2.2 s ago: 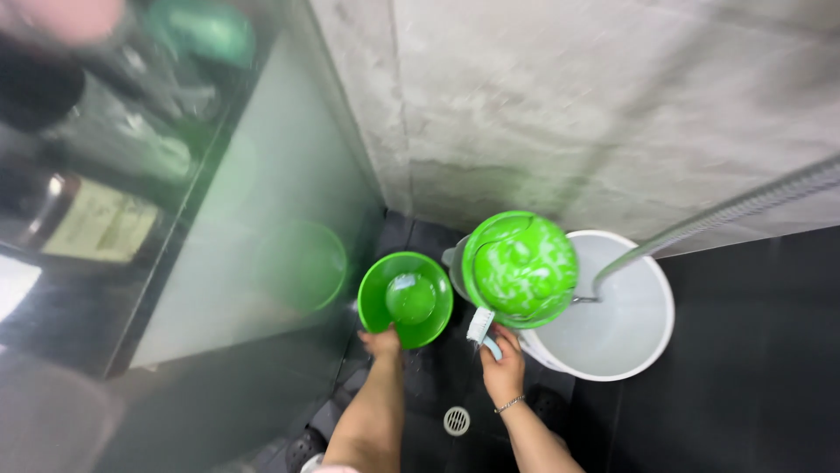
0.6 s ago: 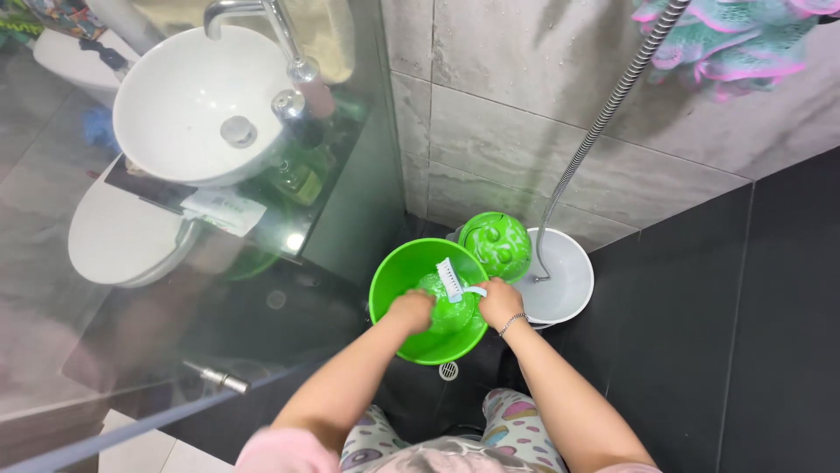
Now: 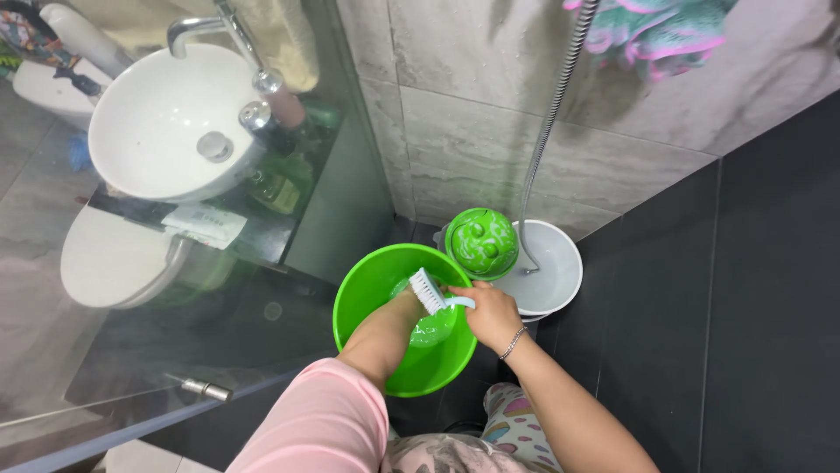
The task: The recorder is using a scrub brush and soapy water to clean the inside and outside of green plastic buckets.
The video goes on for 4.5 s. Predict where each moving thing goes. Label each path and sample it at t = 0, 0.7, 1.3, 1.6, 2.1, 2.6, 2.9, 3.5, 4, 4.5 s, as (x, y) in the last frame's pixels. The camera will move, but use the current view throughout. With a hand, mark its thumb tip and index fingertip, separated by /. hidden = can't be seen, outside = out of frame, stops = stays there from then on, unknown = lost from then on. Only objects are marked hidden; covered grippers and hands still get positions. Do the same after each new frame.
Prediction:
open green plastic bucket: (406, 319) (428, 306) (409, 313) (412, 324) (425, 313) stops
white and light blue scrub brush: (430, 293) (456, 294) (431, 311) (438, 316) (443, 245) (442, 241) (435, 237) (434, 219) stops
light blue soap bar: hidden (404, 297) (383, 300) (383, 297) (396, 272) (437, 246) (432, 241) (435, 238) (435, 227) (429, 224)
left hand: (443, 305)/(444, 291) (408, 308)/(405, 293) (383, 295)/(386, 293) (384, 293)/(385, 289) (386, 264)/(394, 251) (419, 230)/(440, 219) (416, 225)/(437, 215) (420, 217)/(445, 211) (414, 205)/(448, 203) (409, 197)/(444, 187)
right hand: (466, 305)/(449, 289) (474, 318)/(463, 310) (439, 327)/(435, 321) (443, 336)/(434, 331) (448, 260)/(451, 245) (461, 266)/(448, 243) (455, 262)/(445, 244) (455, 238)/(445, 222) (459, 251)/(449, 230) (460, 255)/(449, 232)

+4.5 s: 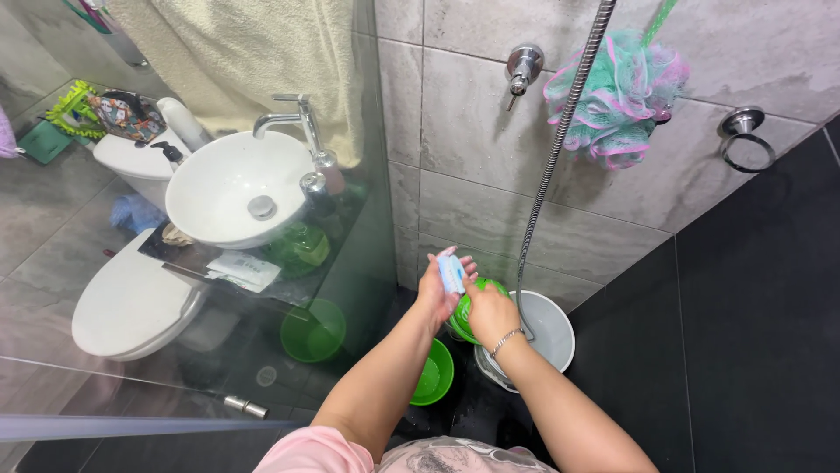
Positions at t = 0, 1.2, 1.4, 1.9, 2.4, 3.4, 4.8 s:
white and light blue scrub brush: (454, 273) (463, 276) (462, 272) (469, 262) (459, 274) (450, 270) (462, 270)
left hand: (431, 253)/(459, 247) (433, 257)/(467, 260) (436, 259)/(470, 265) (439, 257)/(460, 251) (431, 256)/(464, 257) (422, 253)/(454, 251) (437, 254)/(467, 258)
right hand: (474, 299)/(465, 280) (482, 298)/(473, 281) (477, 289)/(472, 274) (483, 280)/(478, 264) (476, 291)/(469, 277) (469, 290)/(459, 277) (477, 289)/(467, 277)

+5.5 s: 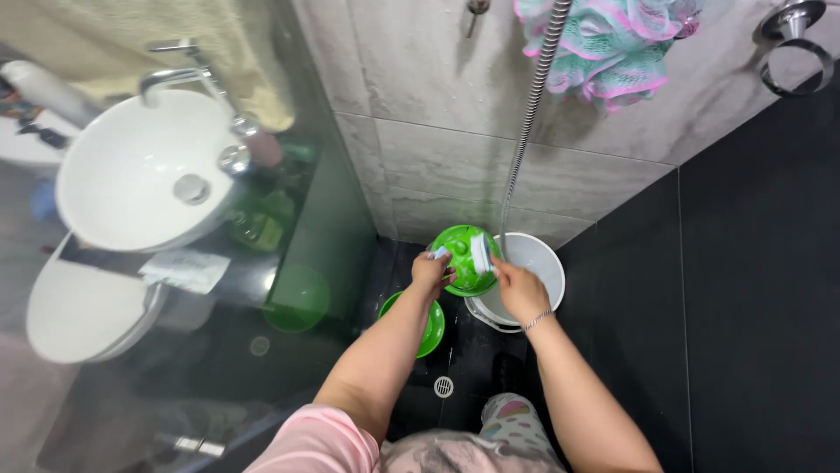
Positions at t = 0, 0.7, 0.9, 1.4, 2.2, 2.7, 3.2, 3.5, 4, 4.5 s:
open green plastic bucket: (413, 325) (413, 325) (413, 325) (413, 325) (413, 325) (413, 325) (410, 347) (410, 355) (422, 355) (449, 346)
white and light blue scrub brush: (482, 255) (490, 280) (489, 281) (491, 284) (487, 291) (481, 299) (434, 330) (434, 345) (440, 351) (464, 333)
light blue soap bar: (440, 254) (472, 243) (472, 242) (475, 238) (475, 240) (477, 249) stops
left hand: (449, 255)/(447, 253) (463, 262)/(454, 262) (462, 260)/(453, 260) (465, 260)/(452, 262) (461, 259)/(454, 263) (440, 266)/(438, 276) (384, 334)/(369, 329) (383, 351)/(361, 348) (409, 370)/(394, 362) (430, 356)/(423, 354)
right hand: (498, 271)/(491, 259) (500, 293)/(498, 283) (498, 294)/(496, 282) (501, 298)/(499, 286) (497, 305)/(496, 292) (492, 312)/(491, 299) (444, 341)/(441, 329) (444, 354)/(441, 343) (445, 367)/(456, 354) (468, 348)/(482, 351)

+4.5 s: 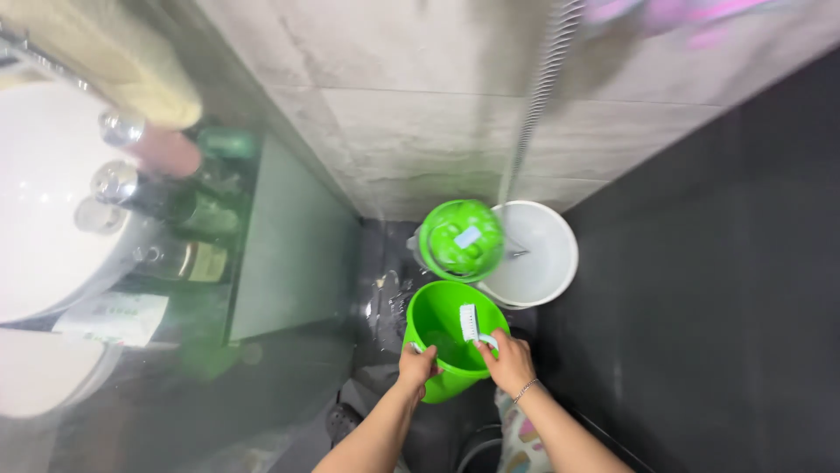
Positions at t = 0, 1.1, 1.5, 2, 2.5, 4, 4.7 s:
open green plastic bucket: (455, 336) (625, 313) (634, 314) (619, 335) (550, 402) outside outside
white and light blue scrub brush: (470, 325) (607, 187) (606, 182) (605, 198) (527, 300) (395, 254) (388, 273)
left hand: (437, 348)/(429, 345) (546, 216)/(527, 195) (542, 212)/(525, 196) (535, 220)/(518, 204) (444, 264)/(428, 256) (348, 323)/(345, 324) (346, 333)/(340, 338)
right hand: (476, 341)/(491, 341) (595, 221)/(620, 224) (597, 211)/(616, 218) (595, 229)/(613, 232) (514, 335)/(547, 304) (416, 259)/(417, 251) (414, 283)/(407, 268)

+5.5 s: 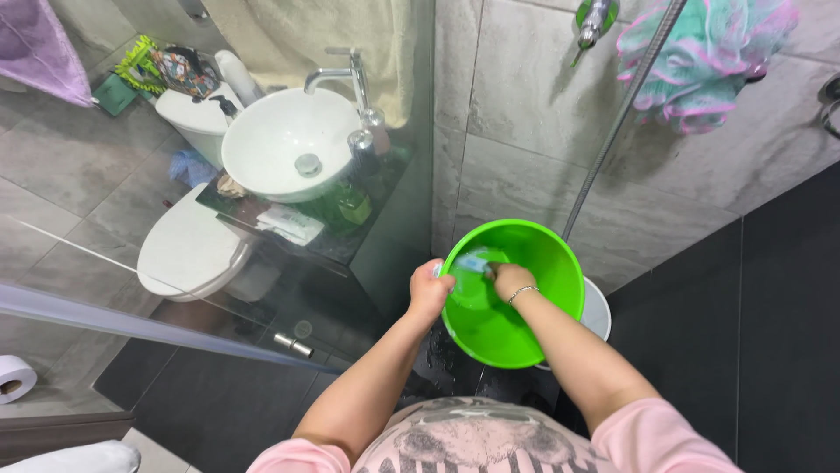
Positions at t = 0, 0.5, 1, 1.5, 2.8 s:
open green plastic bucket: (512, 293) (507, 288) (504, 275) stops
white and light blue scrub brush: (472, 265) (473, 267) (475, 280) (468, 291) (467, 306)
left hand: (449, 281)/(450, 279) (447, 279)/(447, 278) (447, 265)/(448, 260) (451, 271)/(451, 265) (450, 275)/(444, 278)
right hand: (489, 273)/(488, 265) (492, 274)/(491, 272) (494, 282)/(496, 284) (487, 293)/(487, 292) (482, 299)/(473, 306)

